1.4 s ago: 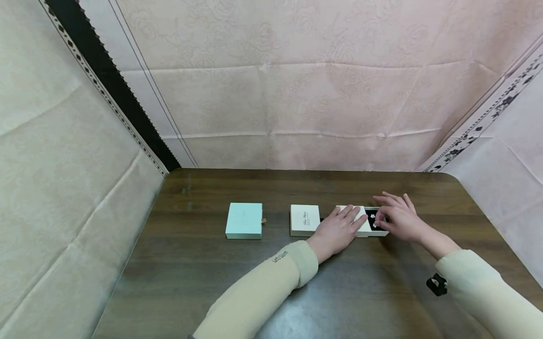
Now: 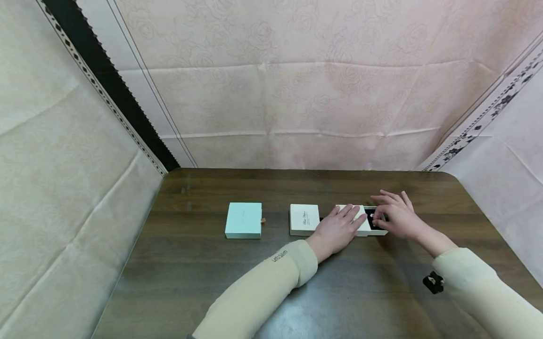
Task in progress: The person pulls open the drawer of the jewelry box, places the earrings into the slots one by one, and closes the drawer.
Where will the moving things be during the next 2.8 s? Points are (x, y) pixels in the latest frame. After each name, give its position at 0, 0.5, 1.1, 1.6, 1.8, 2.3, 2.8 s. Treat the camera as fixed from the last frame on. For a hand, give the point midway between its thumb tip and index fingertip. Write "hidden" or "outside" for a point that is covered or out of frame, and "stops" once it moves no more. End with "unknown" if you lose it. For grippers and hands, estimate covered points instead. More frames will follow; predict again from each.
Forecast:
right hand: (373, 224) (380, 219) (387, 217) (384, 221) (384, 221) (378, 222) (368, 222)

